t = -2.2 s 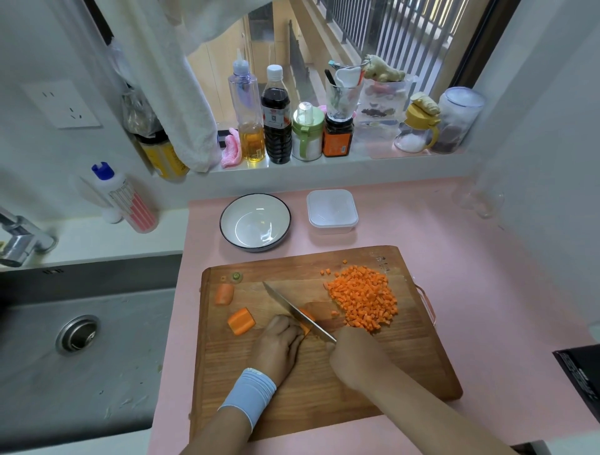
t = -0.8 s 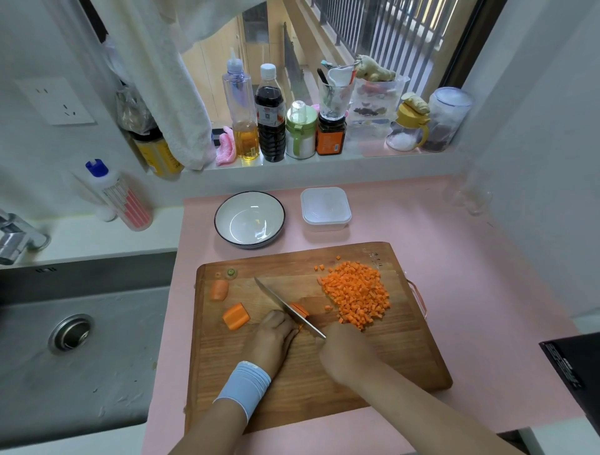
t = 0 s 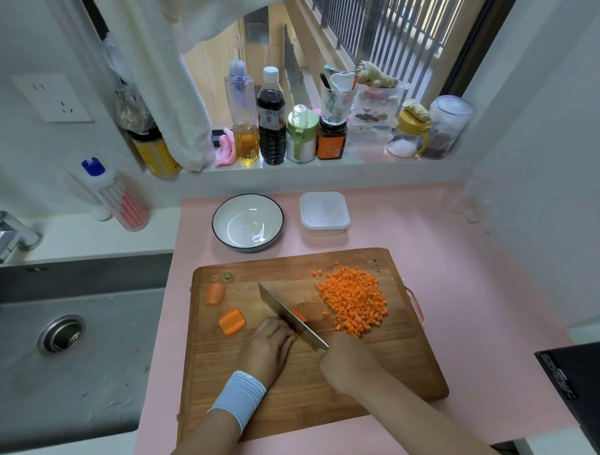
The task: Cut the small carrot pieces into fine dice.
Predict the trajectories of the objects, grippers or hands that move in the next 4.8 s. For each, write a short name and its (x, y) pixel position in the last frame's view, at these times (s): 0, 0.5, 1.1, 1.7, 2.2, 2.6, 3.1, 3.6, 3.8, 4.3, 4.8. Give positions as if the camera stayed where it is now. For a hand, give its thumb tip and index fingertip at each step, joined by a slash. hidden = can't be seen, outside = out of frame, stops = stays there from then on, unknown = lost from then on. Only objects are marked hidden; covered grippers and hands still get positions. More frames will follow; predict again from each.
steel cleaver with dark handle: (295, 321) (292, 321) (289, 320) (302, 306) (319, 306) (307, 310) (305, 311) (303, 312) (301, 313) (294, 320) (291, 328)
bunch of cut carrot strips: (297, 317) (295, 319) (295, 317) (292, 327) (296, 328) (296, 330) (295, 334) (294, 334) (298, 332) stops
left hand: (293, 332)/(293, 334) (292, 332)/(290, 337) (292, 332)/(291, 336) (285, 332)/(292, 321) (297, 333)/(299, 307) (302, 340)/(297, 321) (292, 347)/(295, 329) (280, 334)/(291, 325) (293, 347)/(296, 339) (292, 348)/(290, 351) (296, 333)/(293, 336)
right hand: (322, 348)/(326, 359) (319, 349)/(322, 360) (317, 352)/(321, 364) (322, 332)/(324, 347) (334, 336)/(334, 354) (321, 341)/(320, 356) (319, 343)/(320, 359) (319, 344)/(319, 362) (319, 345)/(319, 360) (318, 351)/(320, 355) (323, 365)/(321, 364)

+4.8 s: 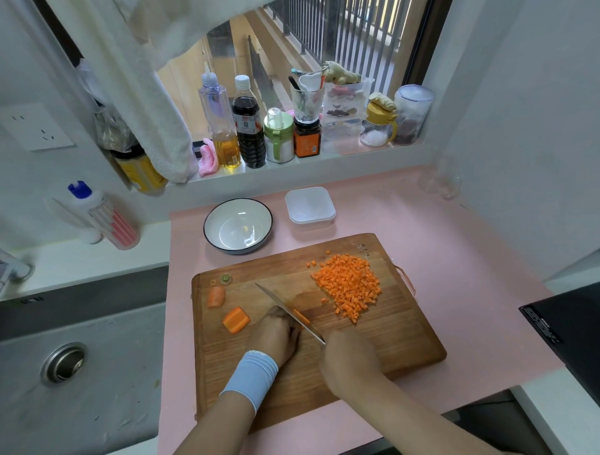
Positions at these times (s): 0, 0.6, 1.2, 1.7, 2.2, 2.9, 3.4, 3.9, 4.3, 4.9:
left hand: (298, 321)/(296, 325) (297, 333)/(295, 338) (297, 328)/(294, 333) (296, 330)/(293, 337) (297, 327)/(295, 337) (294, 335)/(296, 334) (295, 337)/(295, 336) (289, 328)/(291, 326) (293, 336)/(294, 335) (292, 335)/(293, 333)
right hand: (327, 344)/(326, 344) (327, 339)/(327, 342) (328, 347)/(329, 348) (321, 340)/(323, 343) (325, 346)/(328, 348) (323, 342)/(324, 349) (325, 348)/(329, 354) (315, 339)/(319, 345) stops

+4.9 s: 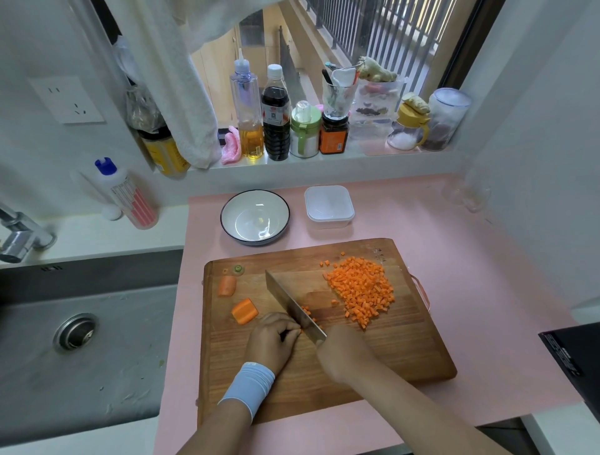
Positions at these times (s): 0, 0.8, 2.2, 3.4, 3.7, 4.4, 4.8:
steel cleaver with dark handle: (295, 309) (297, 313) (327, 321) (303, 317) (349, 282) (350, 315) (331, 289)
bunch of cut carrot strips: (307, 314) (306, 315) (319, 303) (324, 313) hidden hidden hidden
thin carrot stick: hidden hidden hidden (252, 281) (271, 288) hidden hidden
left hand: (299, 333)/(300, 332) (296, 334)/(298, 334) (313, 298)/(311, 292) (249, 282)/(258, 287) (271, 288)/(271, 304) (362, 277)/(365, 288) (270, 262)/(275, 254)
right hand: (321, 339)/(325, 349) (320, 343)/(325, 354) (377, 340)/(355, 323) (322, 338)/(326, 348) (365, 303)/(365, 317) (390, 328)/(383, 315) (358, 308)/(363, 315)

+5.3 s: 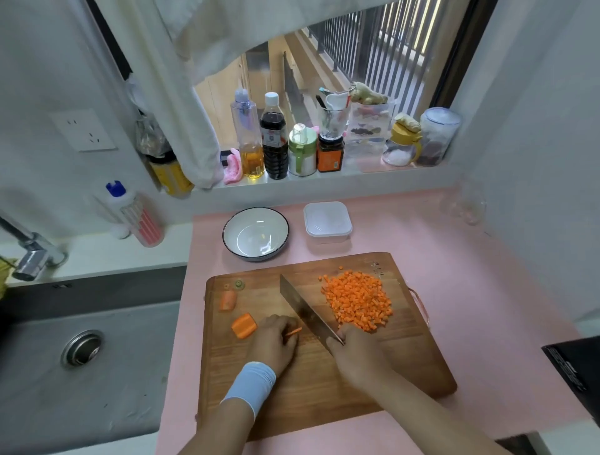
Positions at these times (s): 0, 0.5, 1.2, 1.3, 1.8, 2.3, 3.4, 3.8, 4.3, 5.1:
steel cleaver with dark handle: (310, 314) (300, 324) (296, 320) (295, 316) (294, 319) (291, 321) (290, 326) (288, 326) (292, 323) (344, 292)
left hand: (295, 335)/(298, 327) (294, 333)/(296, 336) (295, 330)/(297, 334) (293, 333)/(297, 332) (289, 333)/(291, 336) (290, 334)/(290, 338) (285, 338)/(287, 341) (283, 340)/(279, 341) (285, 337)/(283, 337) (285, 282)/(289, 282)
right hand: (330, 335)/(333, 344) (323, 349)/(326, 350) (317, 341)/(323, 345) (315, 338)/(321, 343) (316, 343)/(321, 347) (313, 343)/(319, 349) (312, 349)/(319, 357) (309, 348)/(317, 356) (312, 343)/(319, 351) (381, 312)/(381, 308)

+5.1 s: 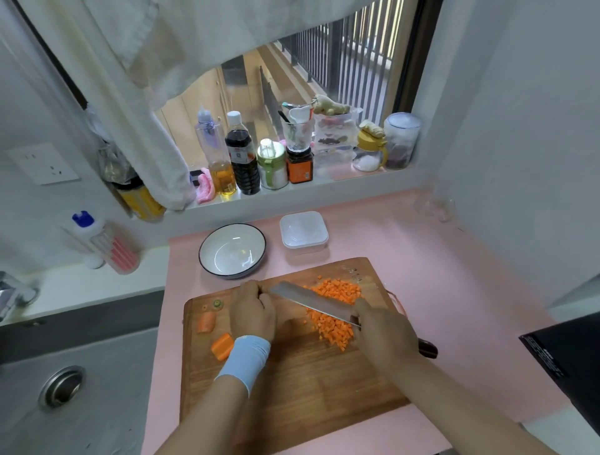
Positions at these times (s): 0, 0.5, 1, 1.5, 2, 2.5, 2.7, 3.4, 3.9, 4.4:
steel cleaver with dark handle: (319, 303) (326, 324) (285, 317) (280, 325) (285, 326) (275, 336) (273, 339) (275, 335) (274, 334) (273, 339)
flat carrot slab: (222, 346) (222, 346) (227, 342) (246, 335) (279, 345) (283, 341) (278, 337) stops
left hand: (258, 298)/(263, 298) (306, 302)/(321, 295) (227, 347)/(225, 333) (252, 334)/(255, 332) (269, 363)/(278, 353) (281, 358)/(283, 353) (279, 359)/(282, 354) (278, 350)/(281, 351) stops
right hand: (356, 319)/(356, 315) (369, 352)/(357, 334) (310, 335)/(308, 328) (302, 345)/(302, 345) (305, 345)/(298, 348) (304, 348)/(298, 347) (303, 356)/(299, 356) (313, 364)/(309, 371) (307, 359)/(301, 364) (308, 364)/(307, 371)

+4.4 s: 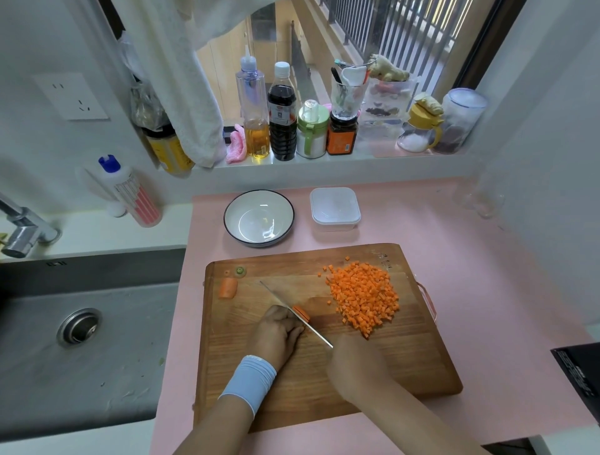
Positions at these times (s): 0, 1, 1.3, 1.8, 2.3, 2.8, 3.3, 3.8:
left hand: (302, 324)/(303, 326) (298, 331)/(299, 329) (299, 334)/(299, 333) (296, 335)/(298, 334) stops
right hand: (334, 347)/(331, 353) (333, 352)/(328, 353) (332, 353)/(336, 364) (325, 347)/(325, 353) (329, 359)/(327, 359) (323, 348)/(322, 353) (319, 348)/(321, 358) (323, 352)/(328, 362)

